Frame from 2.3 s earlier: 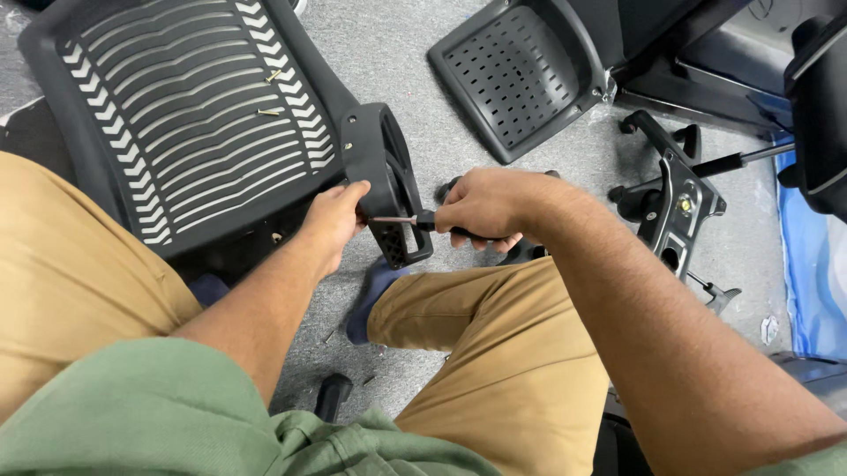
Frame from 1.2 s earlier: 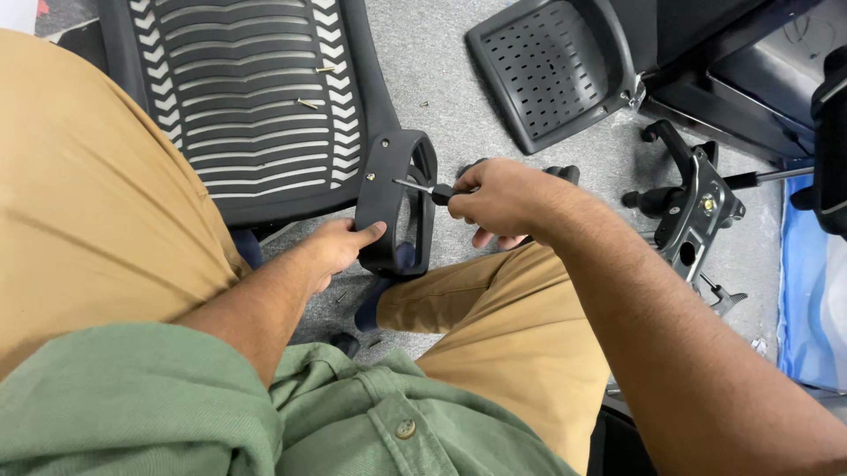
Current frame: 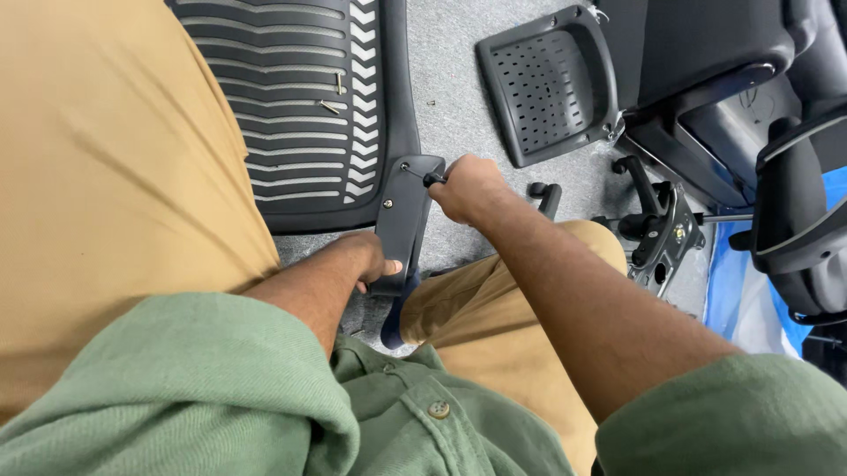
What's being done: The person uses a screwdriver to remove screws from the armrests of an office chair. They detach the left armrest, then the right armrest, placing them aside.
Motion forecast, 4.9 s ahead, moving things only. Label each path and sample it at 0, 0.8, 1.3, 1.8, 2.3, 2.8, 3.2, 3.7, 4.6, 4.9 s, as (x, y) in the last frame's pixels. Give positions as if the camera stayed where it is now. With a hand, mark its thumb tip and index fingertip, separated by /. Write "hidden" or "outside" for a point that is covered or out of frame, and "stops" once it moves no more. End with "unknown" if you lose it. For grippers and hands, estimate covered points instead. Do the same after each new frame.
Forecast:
black-handled screwdriver: (433, 180) (433, 192) (403, 187) (412, 190) (416, 192) (419, 194) (423, 203) (410, 191) stops
black plastic loop armrest: (404, 218) (403, 228) (379, 233) (382, 234) (378, 241) (381, 249) (381, 245) (379, 244) stops
black slatted chair backrest: (288, 95) (294, 108) (260, 103) (258, 113) (260, 124) (278, 131) (279, 129) (271, 126) (279, 121) (281, 117)
left hand: (403, 266)/(369, 269) (397, 281)/(364, 283) (389, 280)/(362, 269) (393, 283)/(352, 265) (397, 284)/(357, 267) (385, 306)/(344, 281) (385, 305)/(349, 280) (383, 306)/(346, 282) (378, 299)/(338, 273) (376, 297)/(337, 268)
right hand: (430, 191)/(450, 193) (430, 202)/(450, 206) (417, 202)/(430, 210) (415, 199)/(436, 199) (405, 200)/(406, 200) (432, 181)/(452, 200) (430, 195)/(446, 220) (412, 192)/(440, 188) (404, 204)/(435, 208) (419, 190)/(435, 210)

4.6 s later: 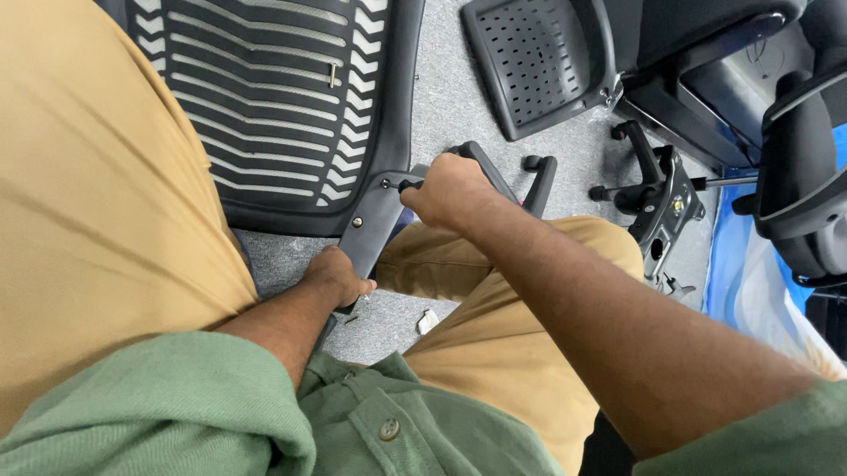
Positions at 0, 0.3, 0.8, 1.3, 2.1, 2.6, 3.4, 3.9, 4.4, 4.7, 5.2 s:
black-handled screwdriver: (406, 186) (409, 185) (416, 175) (419, 173) (411, 221) (422, 215) (407, 179) (410, 170) (397, 191) (380, 197) (372, 187)
black plastic loop armrest: (372, 227) (371, 226) (373, 218) (367, 213) (371, 191) (374, 184) (381, 180) (378, 167) (369, 207) (370, 217) (367, 222)
black slatted chair backrest: (262, 95) (264, 91) (263, 81) (254, 80) (250, 76) (260, 69) (257, 61) (247, 83) (225, 130) (225, 135) (223, 139)
left hand: (374, 288)/(332, 259) (373, 286)/(330, 255) (372, 277)/(331, 249) (370, 272)/(330, 248) (377, 231)/(341, 222) (385, 218)/(343, 214) (383, 201)/(348, 201) (358, 141)/(369, 154) (351, 211)/(357, 215) (352, 221)/(350, 223) (353, 222)/(355, 220)
right hand: (403, 195)/(437, 198) (419, 179)/(436, 199) (421, 175)/(448, 179) (433, 190)/(438, 172) (419, 234)/(441, 233) (433, 233)/(451, 233) (414, 202)/(436, 180) (417, 198)/(433, 194) (410, 194)/(441, 196) (389, 199)/(417, 192) (376, 188)/(419, 181)

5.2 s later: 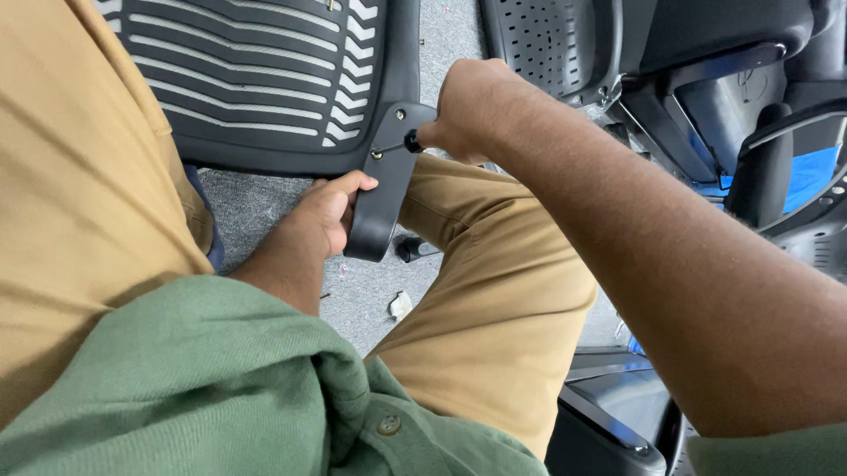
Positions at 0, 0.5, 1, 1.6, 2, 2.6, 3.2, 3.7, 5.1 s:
black-handled screwdriver: (413, 140) (411, 141) (401, 140) (389, 139) (390, 136) (393, 150) (395, 155) (400, 189) (409, 220)
black plastic loop armrest: (386, 181) (388, 186) (383, 208) (388, 195) (390, 195) (388, 193) (388, 192) (383, 217) (379, 217)
black slatted chair backrest: (245, 63) (251, 66) (255, 94) (258, 98) (261, 100) (255, 90) (256, 77) (260, 80) (264, 67)
left hand: (374, 178)/(372, 178) (376, 188)/(354, 192) (373, 200)/(352, 204) (375, 186)/(359, 194) (378, 188)/(356, 196) (377, 188)/(355, 195) (377, 184)/(357, 193) (372, 216)/(370, 219) (373, 254)/(332, 177)
right hand: (418, 141)/(462, 141) (416, 139)/(445, 124) (397, 147)/(402, 139) (408, 142)/(410, 117) (403, 144)/(405, 115) (398, 137)/(430, 135) (398, 146)/(417, 146) (407, 198)/(432, 187) (418, 235)/(434, 244)

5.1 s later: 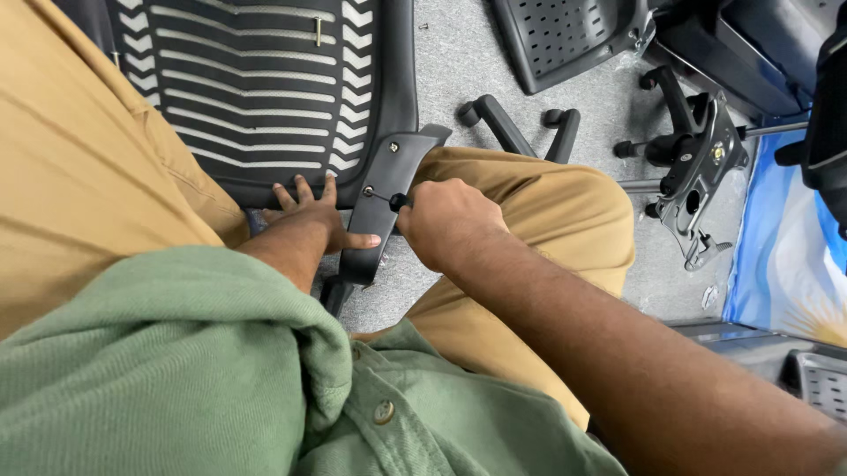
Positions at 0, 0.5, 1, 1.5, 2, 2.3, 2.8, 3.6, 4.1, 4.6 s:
black-handled screwdriver: (400, 202) (390, 209) (374, 215) (387, 218) (384, 211) (382, 207) (379, 200) (385, 186) (390, 174) (429, 186)
black plastic loop armrest: (381, 205) (382, 212) (381, 214) (383, 217) (399, 172) (398, 180) (383, 217) (382, 216) (382, 212) (378, 209)
black slatted chair backrest: (249, 77) (252, 93) (256, 113) (261, 120) (267, 114) (268, 111) (261, 111) (260, 107) (259, 103) (253, 105)
left hand: (379, 241)/(332, 173) (381, 250)/(335, 186) (384, 259)/(336, 189) (385, 257)/(337, 190) (366, 253)/(340, 188) (341, 255)/(340, 188) (385, 255)/(335, 186) (384, 253)/(334, 184) (382, 248)/(335, 180) (386, 219)/(333, 180)
right hand: (409, 215)/(430, 223) (381, 205)/(406, 236) (383, 236)/(396, 227) (388, 236)/(404, 225) (382, 251)/(384, 243) (370, 259)/(375, 232) (368, 203)/(399, 195) (397, 210)/(405, 178) (402, 166)/(429, 144) (460, 187)/(482, 177)

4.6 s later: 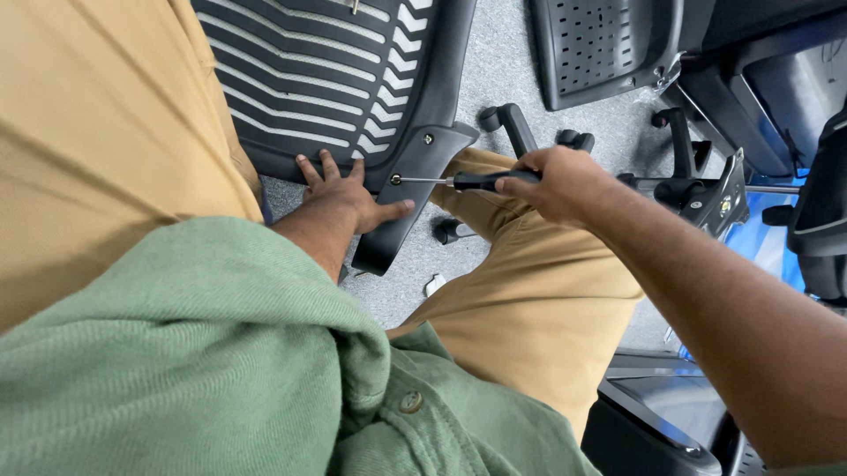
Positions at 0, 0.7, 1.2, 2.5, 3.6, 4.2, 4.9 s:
black-handled screwdriver: (466, 181) (468, 203) (470, 205) (460, 186) (426, 171) hidden hidden
black plastic loop armrest: (404, 196) (406, 192) (408, 195) (408, 194) (401, 207) (399, 219) (397, 224)
left hand: (412, 208)/(361, 158) (406, 188)/(358, 162) (387, 172)/(362, 162) (392, 185)/(363, 160) (394, 192)/(361, 164) stops
right hand: (500, 187)/(519, 181) (497, 221)/(509, 206) (500, 223)/(510, 214) (477, 207)/(491, 179) (416, 178)/(457, 180) (403, 172)/(439, 164) (402, 196)/(432, 182)

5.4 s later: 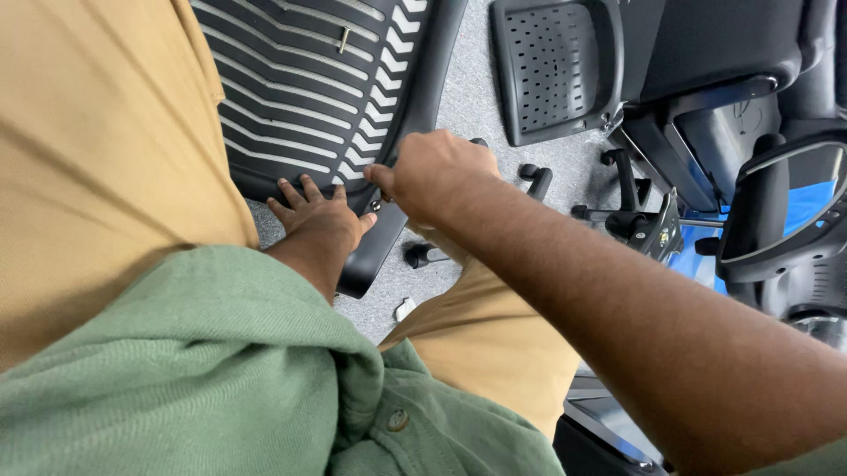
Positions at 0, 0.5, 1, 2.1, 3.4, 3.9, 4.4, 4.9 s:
right hand: (364, 180)/(419, 199) (373, 182)/(407, 179) (399, 195)/(382, 168) (389, 179)/(423, 178) (416, 199)/(382, 158) (407, 185)/(408, 147) (397, 167)/(398, 123) (381, 165)/(419, 164)

